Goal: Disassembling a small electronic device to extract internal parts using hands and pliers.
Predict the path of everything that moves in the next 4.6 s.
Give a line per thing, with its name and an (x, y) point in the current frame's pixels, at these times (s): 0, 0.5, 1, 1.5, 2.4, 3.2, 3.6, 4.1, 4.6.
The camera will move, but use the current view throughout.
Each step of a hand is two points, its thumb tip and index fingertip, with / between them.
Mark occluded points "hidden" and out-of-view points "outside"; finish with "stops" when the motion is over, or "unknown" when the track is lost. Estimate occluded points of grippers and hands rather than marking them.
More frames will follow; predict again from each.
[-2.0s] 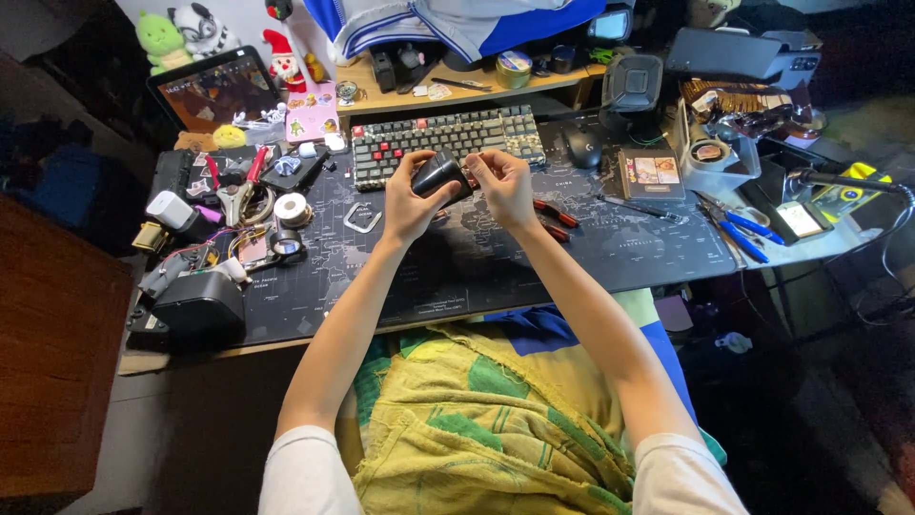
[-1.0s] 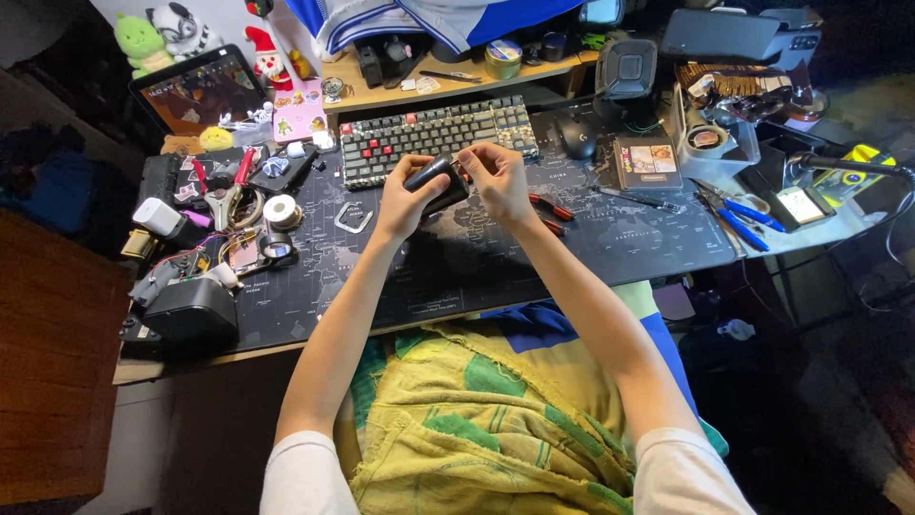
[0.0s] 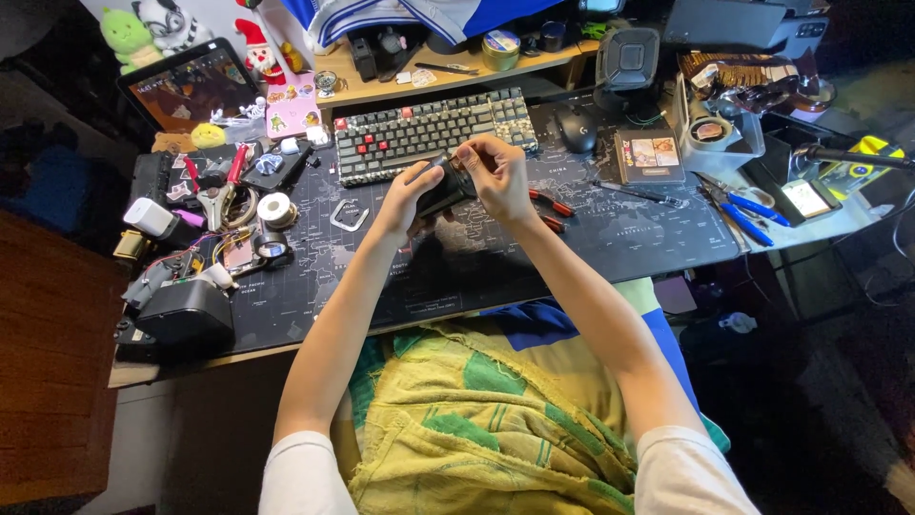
small black plastic device casing: (443, 187) (444, 192) (439, 182) (426, 168) (442, 185) (428, 174) stops
left hand: (446, 162)/(447, 174) (443, 162)/(450, 184) (461, 178)/(457, 167) (453, 180)/(418, 145) (441, 168)/(442, 170) (453, 183)/(419, 151) stops

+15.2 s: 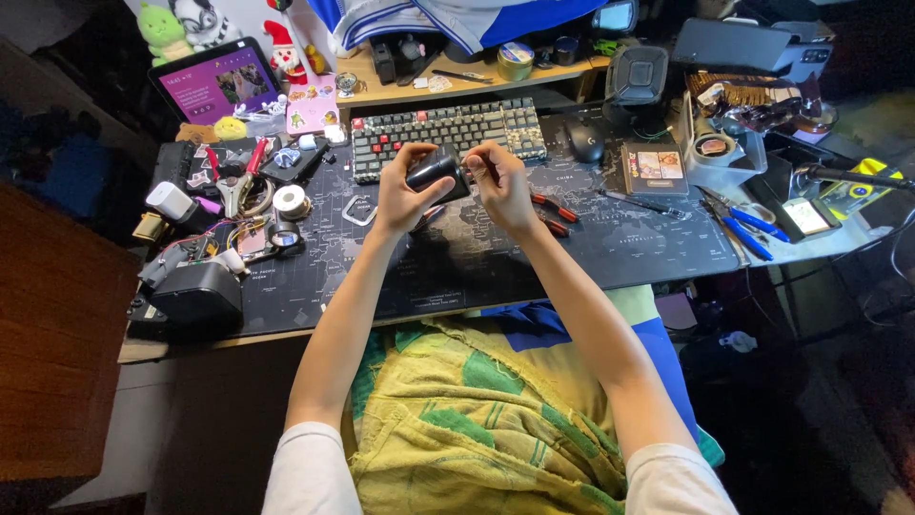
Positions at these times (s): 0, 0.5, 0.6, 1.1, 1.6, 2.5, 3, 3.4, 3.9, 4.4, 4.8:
small black plastic device casing: (436, 175) (436, 176) (437, 177) (441, 185) (443, 193) (436, 173) (444, 183) (446, 189) (443, 183) (429, 163) (430, 167)
left hand: (457, 182)/(439, 150) (458, 181)/(440, 151) (455, 181)/(440, 156) (460, 173)/(454, 171) (447, 165)/(446, 188) (457, 183)/(437, 151) (455, 174)/(450, 167) (453, 167)/(453, 176) (456, 176)/(449, 164) (456, 181)/(429, 137) (453, 175)/(431, 142)

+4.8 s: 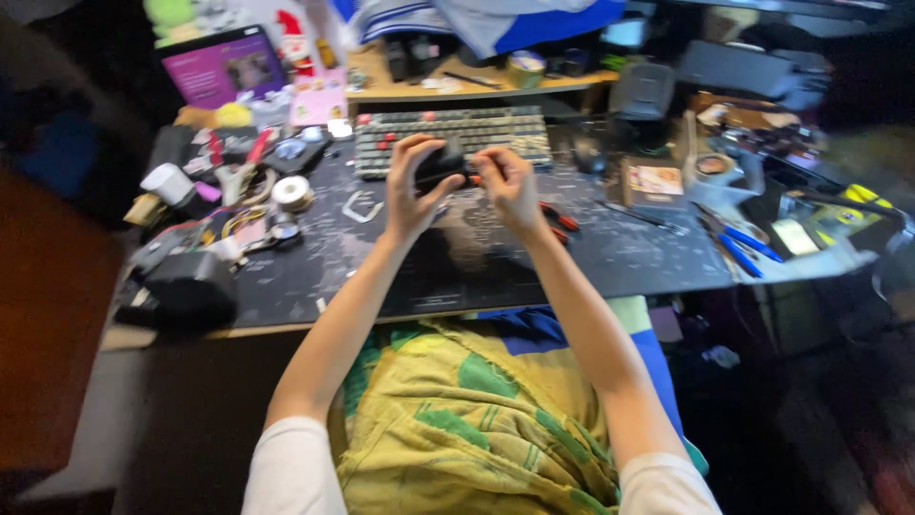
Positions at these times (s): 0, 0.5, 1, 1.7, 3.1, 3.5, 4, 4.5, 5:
small black plastic device casing: (440, 166) (446, 175) (456, 176) (461, 170) (465, 155) (457, 150) (446, 147) (436, 144) (442, 140)
left hand: (462, 175)/(443, 141) (467, 181)/(438, 144) (473, 205)/(429, 132) (474, 202)/(431, 124) (465, 183)/(454, 141) (455, 162)/(450, 154) (436, 144)/(428, 128) (418, 148)/(427, 136) (445, 166)/(433, 134)
right hand: (478, 156)/(474, 161) (479, 156)/(471, 162) (491, 149)/(482, 157) (498, 142)/(490, 151) (500, 143)/(493, 153) (493, 147)/(484, 156) (485, 152)/(478, 161) stops

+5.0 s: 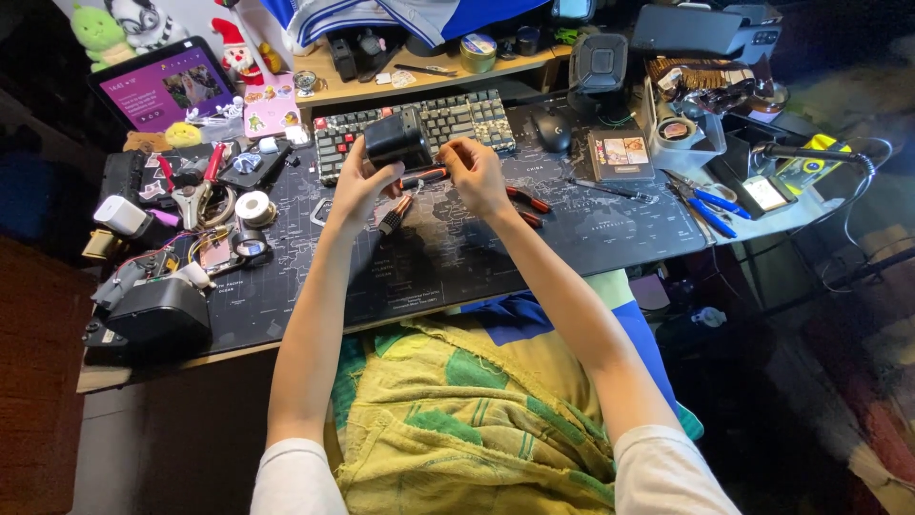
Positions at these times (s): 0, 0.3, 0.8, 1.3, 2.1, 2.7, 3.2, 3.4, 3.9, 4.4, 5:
small black plastic device casing: (397, 139) (397, 140) (398, 142) (398, 145) (402, 153) (410, 163) (418, 169) (422, 181) (416, 208) (417, 206) (418, 172)
left hand: (404, 165)/(387, 134) (398, 152)/(392, 142) (388, 150)/(391, 167) (395, 146)/(390, 135) (417, 161)/(399, 160) (415, 168)/(412, 167) (433, 196)/(409, 144) (440, 211)/(406, 153) (431, 240)/(402, 176) (429, 237)/(405, 175) (440, 193)/(401, 146)
right hand: (440, 149)/(436, 156) (438, 150)/(433, 158) (441, 149)/(434, 159) (441, 147)/(435, 158) (437, 151)/(433, 164) (436, 154)/(435, 169) (466, 155)/(457, 171) (470, 165)/(465, 187) (477, 213)/(469, 220) (471, 208)/(467, 215) (464, 162)/(459, 179)

